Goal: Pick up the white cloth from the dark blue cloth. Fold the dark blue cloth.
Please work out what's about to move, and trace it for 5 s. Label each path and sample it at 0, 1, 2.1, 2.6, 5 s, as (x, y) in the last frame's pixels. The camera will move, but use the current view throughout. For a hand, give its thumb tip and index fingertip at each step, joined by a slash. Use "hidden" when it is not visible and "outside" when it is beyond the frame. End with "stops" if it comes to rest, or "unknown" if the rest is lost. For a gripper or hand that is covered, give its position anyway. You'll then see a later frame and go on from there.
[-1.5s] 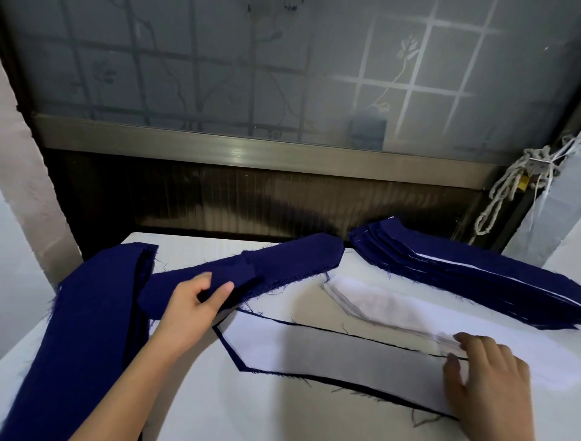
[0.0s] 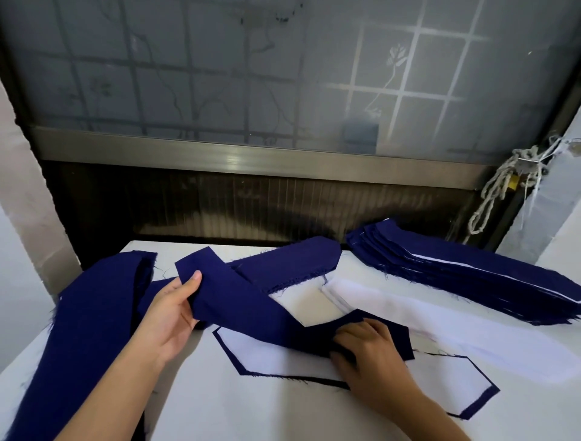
dark blue cloth strip: (277, 323) (354, 345) (360, 359) (357, 360) (138, 396)
left hand: (202, 273)/(216, 267) (219, 306)/(220, 304) (233, 329)/(221, 336) (236, 327)/(223, 335) (85, 251)/(81, 249)
right hand: (331, 359)/(331, 350) (480, 344)/(480, 337) (481, 361)/(478, 355) (463, 362)/(469, 338) unknown

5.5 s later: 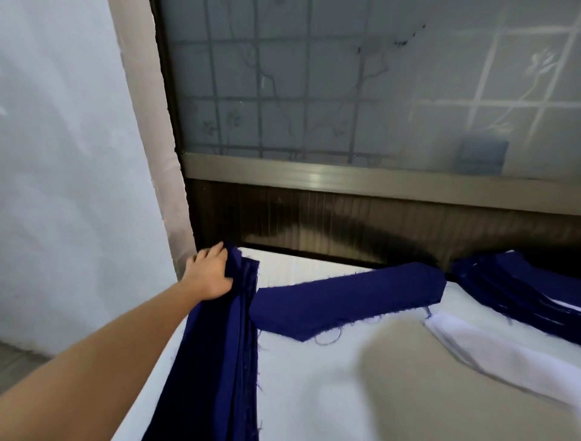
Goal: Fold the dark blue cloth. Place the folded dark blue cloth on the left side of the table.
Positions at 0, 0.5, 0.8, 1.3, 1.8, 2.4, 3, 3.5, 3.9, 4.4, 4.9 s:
dark blue cloth strip: (211, 364) (254, 358) stops
dark blue cloth strip: (350, 298) (350, 298) (362, 300) (372, 309) (374, 310) (370, 307) (386, 307) (419, 320) outside outside (499, 415)
left hand: (231, 280)/(225, 252) (268, 281)/(265, 278) (282, 297)/(279, 297) (299, 313)/(299, 316) (279, 296)/(266, 273) (277, 307)/(274, 308) (306, 317)/(305, 300) (334, 326)/(348, 326) (335, 325)/(345, 334) (339, 332)/(349, 344) (340, 338)/(334, 352)

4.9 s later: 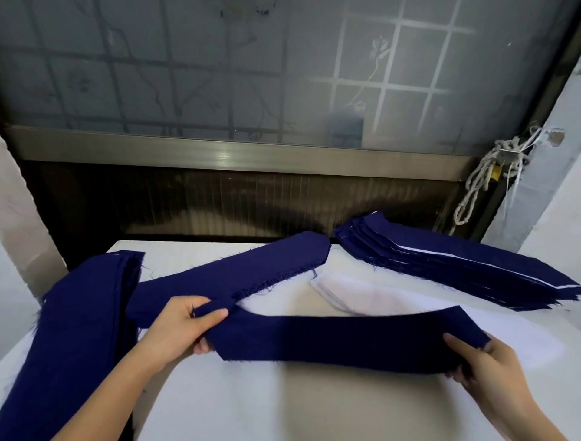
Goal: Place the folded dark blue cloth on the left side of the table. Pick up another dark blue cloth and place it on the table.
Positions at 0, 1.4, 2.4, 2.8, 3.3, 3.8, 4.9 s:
dark blue cloth strip: (340, 341) (333, 354) (351, 382) stops
white cloth strip: (427, 305) (436, 314) (442, 316) (358, 337) (345, 337) (339, 343) (346, 362)
left hand: (226, 311)/(220, 326) (228, 329)/(221, 337) (240, 312)/(234, 325) (222, 289)/(246, 342) (245, 322)/(231, 337) (232, 315)/(233, 323) (230, 318)/(240, 312)
right hand: (444, 343)/(448, 353) (363, 286)/(363, 292) (361, 288)/(361, 295) (277, 333)/(281, 340) (278, 329)/(266, 305) (425, 337)/(414, 321) (462, 355)/(455, 355)

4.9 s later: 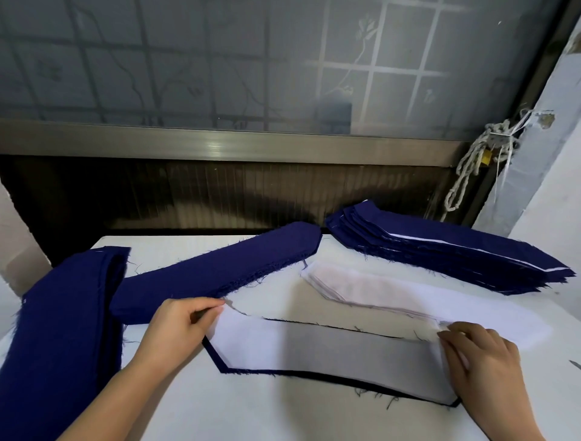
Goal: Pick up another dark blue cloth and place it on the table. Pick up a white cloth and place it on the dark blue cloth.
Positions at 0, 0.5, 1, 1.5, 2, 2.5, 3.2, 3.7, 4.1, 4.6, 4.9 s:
white cloth strip: (336, 352) (335, 350) (333, 353) (330, 352) (328, 352) (327, 351) (331, 352) (324, 354) stops
dark blue cloth strip: (220, 270) (220, 270) (220, 270) (220, 270) (220, 270) (220, 270) (220, 270) (224, 270) (226, 266) (228, 264) (246, 257)
left hand: (218, 312)/(228, 305) (214, 304)/(215, 312) (213, 311)/(202, 314) (225, 316)/(202, 320) (218, 324)/(213, 316) (213, 323)/(220, 308) (221, 317)/(214, 318) (151, 297)/(145, 300) (192, 306)/(190, 310) (191, 294)/(190, 288) (209, 291)/(207, 305)
right hand: (451, 341)/(445, 340) (452, 358)/(446, 334) (454, 367)/(452, 346) (462, 367)/(454, 345) (459, 366)/(450, 344) (459, 365)/(450, 345) (465, 368)/(461, 347) (463, 351)/(471, 346) (460, 354)/(466, 349) (462, 357)/(464, 349) (430, 332)/(436, 327)

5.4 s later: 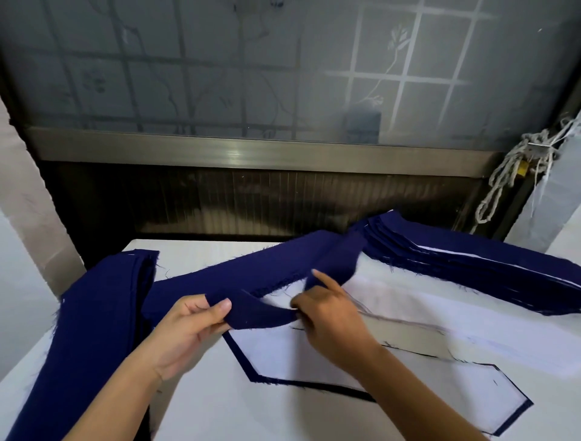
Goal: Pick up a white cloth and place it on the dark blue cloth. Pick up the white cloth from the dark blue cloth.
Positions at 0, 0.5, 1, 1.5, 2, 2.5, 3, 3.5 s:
dark blue cloth strip: (292, 312) (368, 338) (369, 371) (369, 371) (370, 372) (369, 370) hidden hidden
left hand: (228, 305)/(237, 321) (232, 298)/(229, 313) (245, 328)/(229, 343) (255, 322)/(234, 318) (254, 326)/(233, 341) (244, 325)/(227, 341) unknown
right hand: (310, 310)/(297, 311) (505, 339)/(500, 323) (497, 378)/(498, 360) (515, 378)/(539, 395) (497, 387)/(495, 361) (491, 387)/(488, 371) unknown

